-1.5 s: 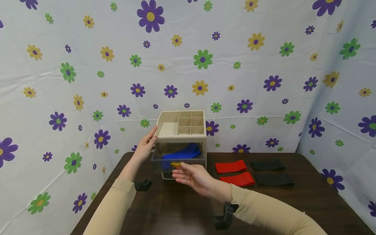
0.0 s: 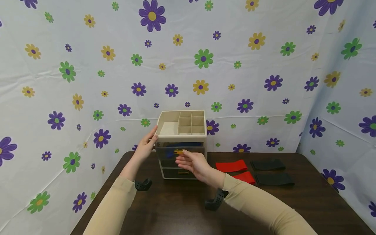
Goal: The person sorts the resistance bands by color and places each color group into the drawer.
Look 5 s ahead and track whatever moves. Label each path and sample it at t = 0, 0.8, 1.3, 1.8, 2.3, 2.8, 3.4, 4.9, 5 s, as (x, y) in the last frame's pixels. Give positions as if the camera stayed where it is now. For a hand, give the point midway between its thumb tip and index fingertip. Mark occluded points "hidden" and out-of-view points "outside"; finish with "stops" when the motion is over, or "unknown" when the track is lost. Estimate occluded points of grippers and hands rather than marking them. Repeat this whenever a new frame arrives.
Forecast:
clear plastic drawer with gold handle: (170, 164) (170, 164) (170, 164) (170, 164) (181, 161) (182, 161) (182, 162) (181, 172) (181, 173)
right hand: (180, 154) (181, 149) (181, 151) (183, 164) (182, 163) (182, 162) (181, 165) (178, 184) (178, 185)

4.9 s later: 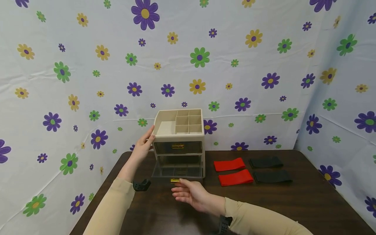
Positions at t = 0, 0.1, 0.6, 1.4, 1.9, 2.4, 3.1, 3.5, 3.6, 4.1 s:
red resistance band: (236, 178) (236, 178) (236, 178) (236, 178) (236, 178) (236, 178) (232, 185) (233, 183) stops
right hand: (176, 184) (176, 185) (175, 189) (191, 205) (224, 185) (247, 171) (251, 175) stops

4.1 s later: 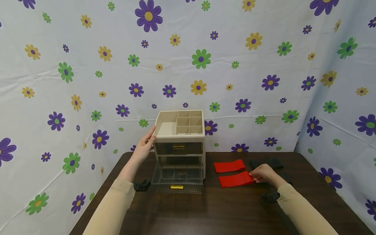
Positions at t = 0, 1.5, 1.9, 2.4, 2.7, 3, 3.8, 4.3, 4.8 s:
red resistance band: (236, 180) (233, 180) (230, 176) (227, 171) (228, 168) (226, 164) (221, 154) (217, 154) (204, 149)
right hand: (252, 178) (245, 173) (240, 168) (236, 160) (235, 156) (233, 152) (230, 139) (225, 136) (212, 132)

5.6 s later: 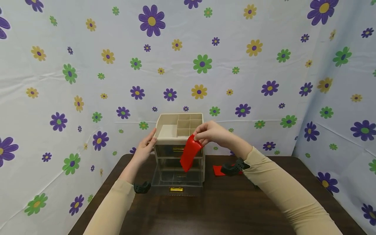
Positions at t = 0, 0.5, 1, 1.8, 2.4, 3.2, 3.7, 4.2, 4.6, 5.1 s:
red resistance band: (190, 153) (175, 161) (169, 166) (173, 176) (177, 177) (180, 177) stops
right hand: (194, 140) (178, 147) (170, 154) (176, 166) (185, 169) (187, 167) (202, 163) (226, 157) (235, 159) (241, 160)

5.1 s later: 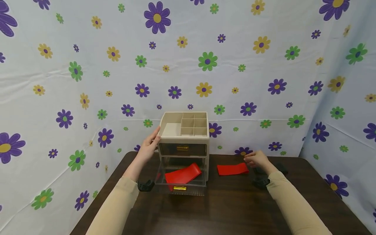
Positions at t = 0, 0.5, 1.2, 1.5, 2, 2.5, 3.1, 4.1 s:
red resistance band: (233, 169) (233, 169) (237, 166) (237, 165) (234, 165) (234, 167) (237, 168) (259, 168)
right hand: (246, 160) (249, 164) (249, 166) (249, 169) (246, 168) (243, 164) (238, 157) (237, 147)

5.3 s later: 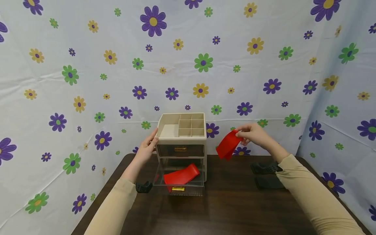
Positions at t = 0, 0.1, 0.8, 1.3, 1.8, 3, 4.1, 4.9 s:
red resistance band: (228, 145) (228, 144) (221, 141) (206, 148) (188, 156) (175, 169) (183, 174) (184, 173)
right hand: (236, 134) (235, 133) (228, 129) (215, 131) (193, 139) (181, 157) (192, 164) (198, 182)

